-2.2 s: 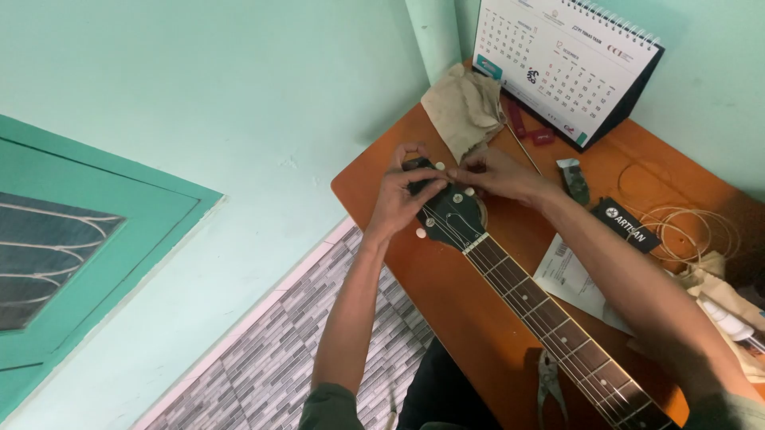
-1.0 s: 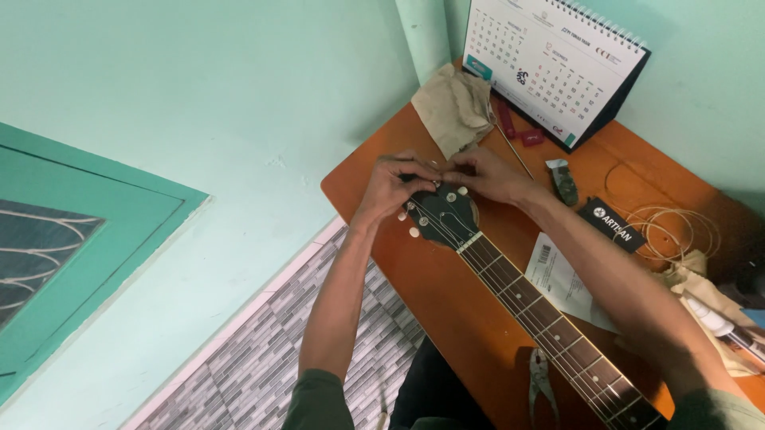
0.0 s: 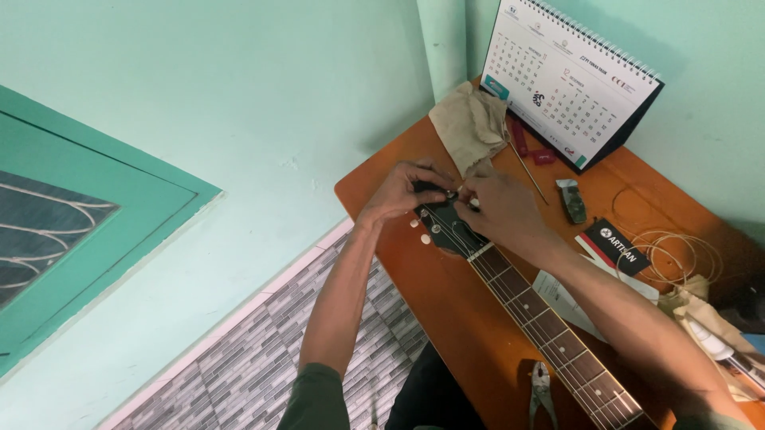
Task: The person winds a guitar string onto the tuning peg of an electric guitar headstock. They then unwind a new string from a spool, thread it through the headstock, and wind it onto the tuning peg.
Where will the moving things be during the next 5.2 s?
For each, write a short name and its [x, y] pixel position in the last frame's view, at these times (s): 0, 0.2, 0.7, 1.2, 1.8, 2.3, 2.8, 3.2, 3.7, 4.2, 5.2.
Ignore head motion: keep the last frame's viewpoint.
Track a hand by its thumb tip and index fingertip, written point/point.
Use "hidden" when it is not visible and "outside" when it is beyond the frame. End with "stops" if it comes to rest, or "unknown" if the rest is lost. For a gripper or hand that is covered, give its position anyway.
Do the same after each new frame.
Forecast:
left hand: [449, 199]/[453, 190] [450, 200]/[454, 190] [451, 201]/[455, 189] [452, 200]/[457, 188] [452, 200]/[456, 189] [450, 200]/[456, 188] [453, 201]/[460, 170] [452, 202]/[455, 188] [453, 200]/[459, 177] [453, 202]/[457, 188] [455, 202]/[456, 189]
right hand: [453, 203]/[465, 206] [454, 203]/[464, 207] [449, 204]/[462, 208] [454, 179]/[458, 197] [455, 187]/[457, 193] [463, 178]/[461, 192] [470, 184]/[459, 175] [458, 196]/[450, 187] [460, 175]/[461, 198] [465, 194]/[453, 185] [459, 195]/[455, 188]

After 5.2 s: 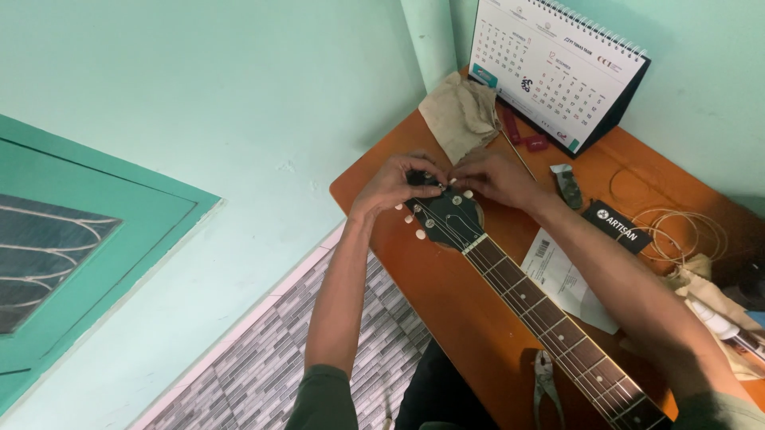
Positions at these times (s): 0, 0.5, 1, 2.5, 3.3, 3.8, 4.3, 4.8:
left hand: [447, 196]/[448, 182] [447, 196]/[449, 183] [445, 197]/[446, 182] [448, 204]/[450, 188] [453, 205]/[457, 174] [454, 206]/[450, 145] stops

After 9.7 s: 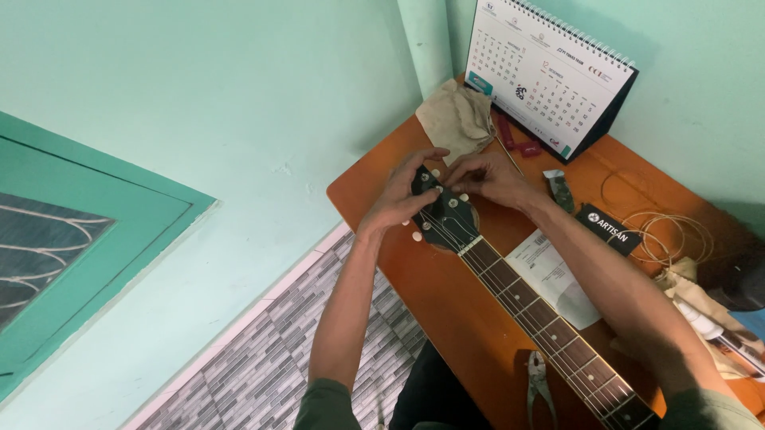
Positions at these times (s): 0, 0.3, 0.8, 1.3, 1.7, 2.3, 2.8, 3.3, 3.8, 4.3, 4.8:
left hand: [443, 193]/[446, 149] [443, 193]/[447, 151] [441, 194]/[446, 152] [443, 192]/[448, 151] [443, 194]/[448, 153] [445, 199]/[444, 151] [428, 188]/[437, 143] [438, 200]/[442, 148] [447, 200]/[444, 146] [448, 200]/[446, 146] [442, 197]/[442, 146]
right hand: [447, 192]/[442, 186] [445, 187]/[443, 189] [445, 188]/[441, 187] [448, 168]/[446, 179] [450, 187]/[448, 187] [449, 191]/[445, 186] [450, 189]/[447, 186] [447, 191]/[445, 186] [444, 189]/[441, 186] [447, 190]/[440, 186] [451, 190]/[440, 183]

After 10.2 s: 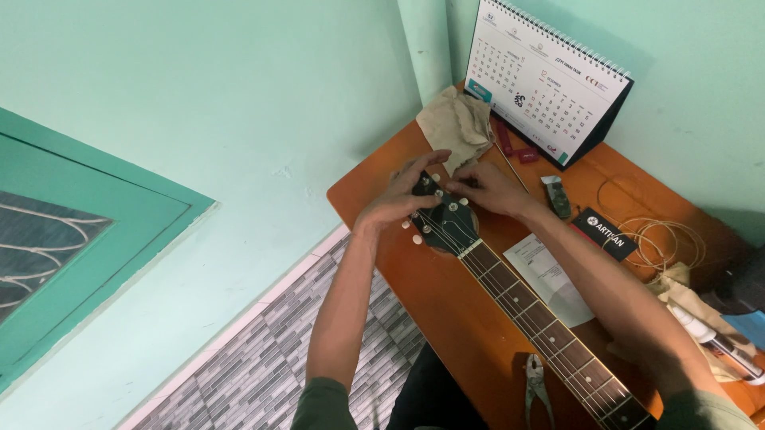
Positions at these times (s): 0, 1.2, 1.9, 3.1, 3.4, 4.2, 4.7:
left hand: [443, 203]/[448, 152] [454, 189]/[450, 152] [479, 260]/[488, 241] [453, 274]/[505, 225] [455, 275]/[494, 228] [444, 237]/[442, 199] [470, 262]/[481, 228]

